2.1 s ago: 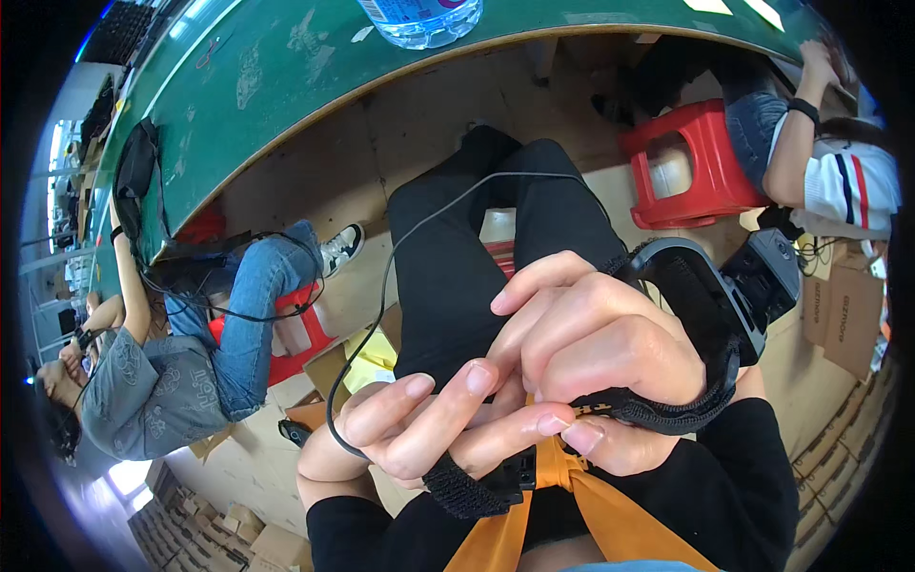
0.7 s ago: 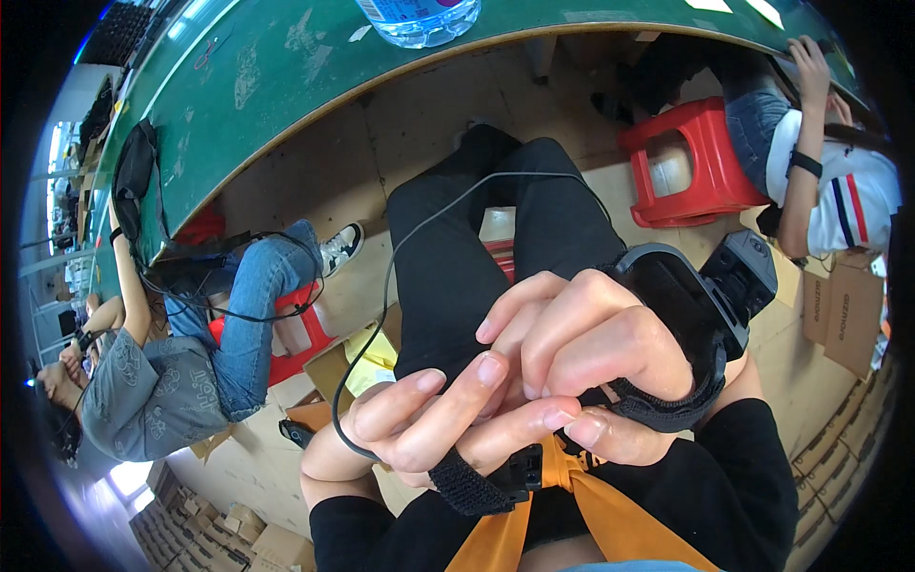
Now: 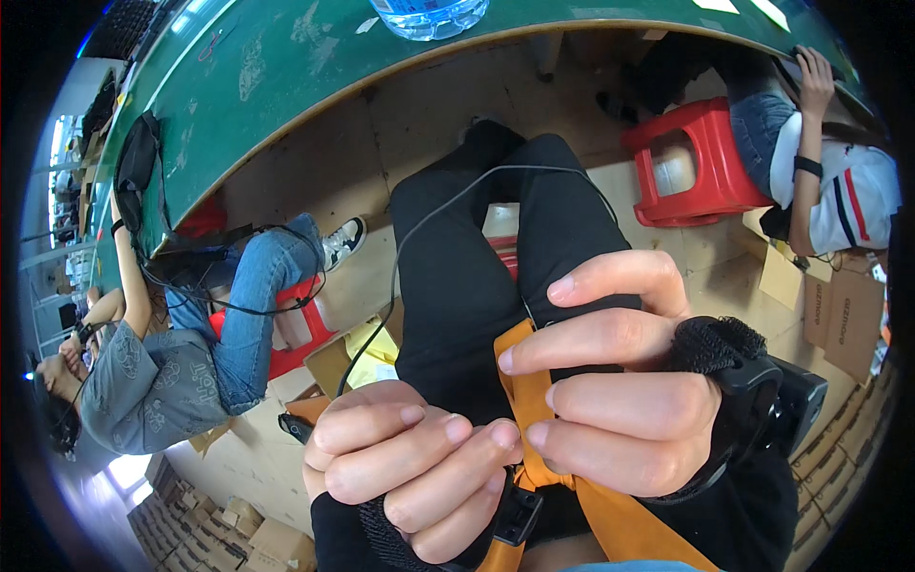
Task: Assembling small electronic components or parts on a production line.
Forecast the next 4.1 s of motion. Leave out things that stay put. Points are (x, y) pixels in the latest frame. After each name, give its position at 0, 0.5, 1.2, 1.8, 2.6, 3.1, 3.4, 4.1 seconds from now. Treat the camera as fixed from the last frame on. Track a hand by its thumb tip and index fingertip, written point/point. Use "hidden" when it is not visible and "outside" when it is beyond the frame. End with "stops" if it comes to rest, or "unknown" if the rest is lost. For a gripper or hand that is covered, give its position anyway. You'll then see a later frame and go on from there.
left hand: (504, 458)/(478, 478) (505, 433)/(475, 479) (512, 416)/(512, 443) (525, 405)/(550, 417) (488, 465)/(490, 463) (512, 438)/(516, 450) (520, 439)/(536, 433) (493, 467)/(397, 456)
right hand: (530, 414)/(551, 435) (530, 408)/(547, 445) (537, 402)/(541, 417) (545, 402)/(572, 394) (530, 400)/(546, 427) (532, 401)/(548, 424) (542, 416)/(565, 419) (523, 375)/(530, 384)

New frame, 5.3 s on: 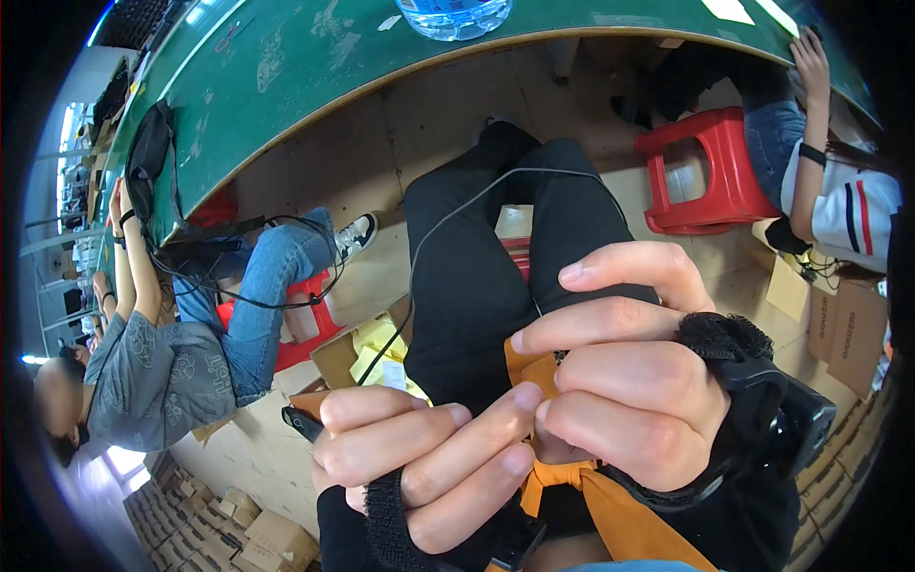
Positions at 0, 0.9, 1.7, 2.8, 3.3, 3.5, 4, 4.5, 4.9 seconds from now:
left hand: (513, 435)/(528, 448) (516, 451)/(450, 467) (528, 422)/(458, 448) (528, 436)/(481, 453) (527, 392)/(511, 395) (527, 386)/(511, 388) (543, 408)/(519, 394) (527, 408)/(485, 410) (498, 385)/(529, 361)
right hand: (532, 412)/(548, 403) (535, 393)/(533, 394) (523, 428)/(529, 406) (531, 421)/(530, 398) (546, 366)/(543, 353) (544, 365)/(537, 344) (544, 382)/(535, 353) (539, 378)/(524, 357) (550, 349)/(531, 319)

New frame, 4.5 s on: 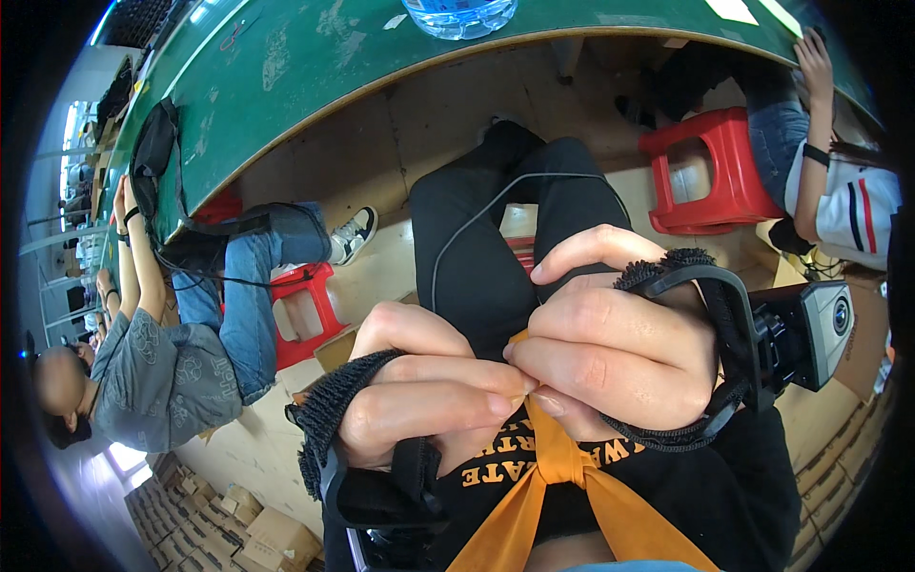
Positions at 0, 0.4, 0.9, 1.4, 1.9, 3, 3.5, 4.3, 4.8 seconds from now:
left hand: (529, 402)/(486, 404) (500, 381)/(531, 355) (492, 269)/(491, 252) (506, 255)/(498, 227) (510, 258)/(501, 235) (518, 250)/(515, 238) (518, 258)/(515, 247) stops
right hand: (541, 372)/(526, 350) (553, 344)/(533, 313) (503, 220)/(500, 218) (486, 214)/(484, 212) (492, 217)/(490, 216) (507, 212)/(507, 209) stops

